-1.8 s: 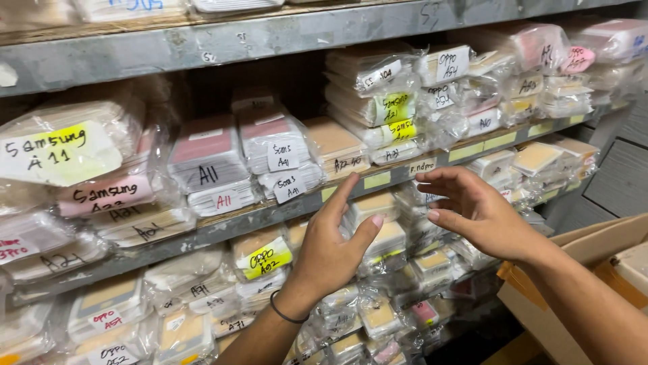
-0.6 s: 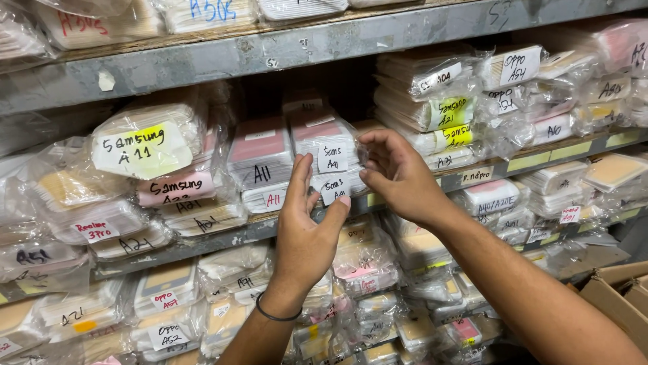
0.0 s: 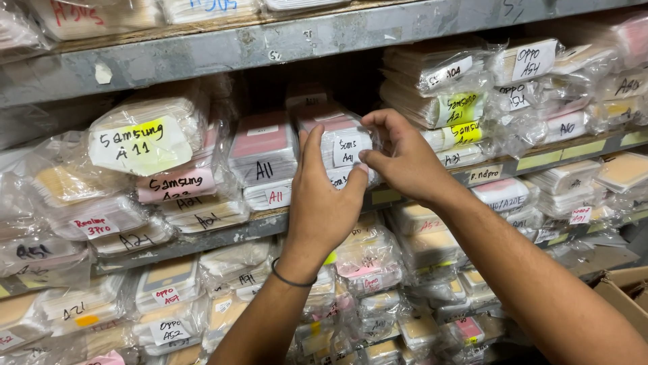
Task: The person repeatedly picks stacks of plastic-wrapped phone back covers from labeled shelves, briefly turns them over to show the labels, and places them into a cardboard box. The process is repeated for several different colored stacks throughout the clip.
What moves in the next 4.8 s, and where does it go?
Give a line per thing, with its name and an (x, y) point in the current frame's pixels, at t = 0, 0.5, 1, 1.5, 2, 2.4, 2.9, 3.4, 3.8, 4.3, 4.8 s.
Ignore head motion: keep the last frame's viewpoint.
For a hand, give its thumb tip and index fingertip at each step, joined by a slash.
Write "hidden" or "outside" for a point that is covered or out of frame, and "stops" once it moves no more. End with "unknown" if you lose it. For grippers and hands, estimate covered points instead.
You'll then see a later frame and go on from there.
plastic-wrapped stack of pink phone back covers: (335, 135) (334, 141) (343, 166) (351, 216) (349, 288) (364, 309) (384, 331) (394, 350) (396, 353) (402, 359) outside
left hand: (361, 169)/(321, 127) (350, 169)/(314, 135) (345, 194)/(316, 167) (347, 243)/(309, 208) (356, 300)/(330, 255) (368, 325)/(345, 275) (390, 334)/(359, 276) (395, 355)/(379, 315) (406, 364)/(378, 297) outside/(378, 303) outside/(389, 293)
right hand: (363, 156)/(364, 120) (367, 169)/(365, 135) (376, 184)/(390, 163) (372, 241)/(388, 214) (378, 304)/(398, 270) (393, 324)/(409, 290) (410, 315)/(424, 286) (425, 309)/(443, 270) (424, 289)/(440, 269) (418, 289)/(426, 258) (414, 291)/(425, 258)

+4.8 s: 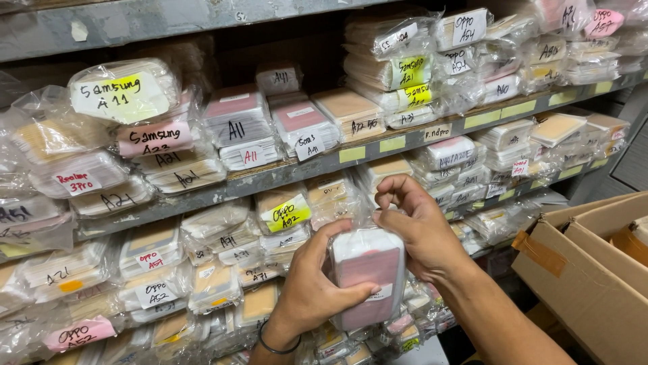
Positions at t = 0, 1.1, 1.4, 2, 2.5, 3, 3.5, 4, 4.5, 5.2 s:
plastic-wrapped stack of pink phone back covers: (368, 276) (363, 284) (363, 277) (365, 272) (383, 243) (463, 216) (610, 210) outside outside outside
left hand: (374, 285)/(352, 223) (368, 278)/(350, 226) (357, 245)/(341, 216) (345, 250)/(330, 208) (369, 216)/(353, 187) (451, 192)/(429, 166) (611, 174)/(579, 147) outside outside outside
right hand: (372, 219)/(381, 192) (390, 237)/(371, 191) (366, 235)/(374, 183) (371, 219)/(386, 180) (398, 220)/(413, 186) (456, 219)/(483, 172) (605, 206)/(646, 162) outside outside outside

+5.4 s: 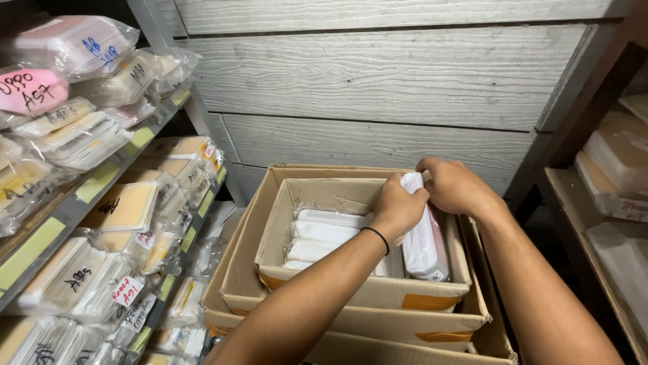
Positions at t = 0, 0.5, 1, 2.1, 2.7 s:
plastic-wrapped stack of pink phone back covers: (422, 231) (425, 247) (426, 258) (427, 267) (425, 270)
left hand: (427, 193)/(406, 178) (428, 216)/(416, 203) (422, 227)/(422, 229) (415, 245)/(404, 250) (431, 258)/(423, 253)
right hand: (430, 182)/(419, 174) (422, 197)/(414, 185) (413, 204)/(410, 185) (395, 203)/(397, 188) (400, 211)/(394, 179)

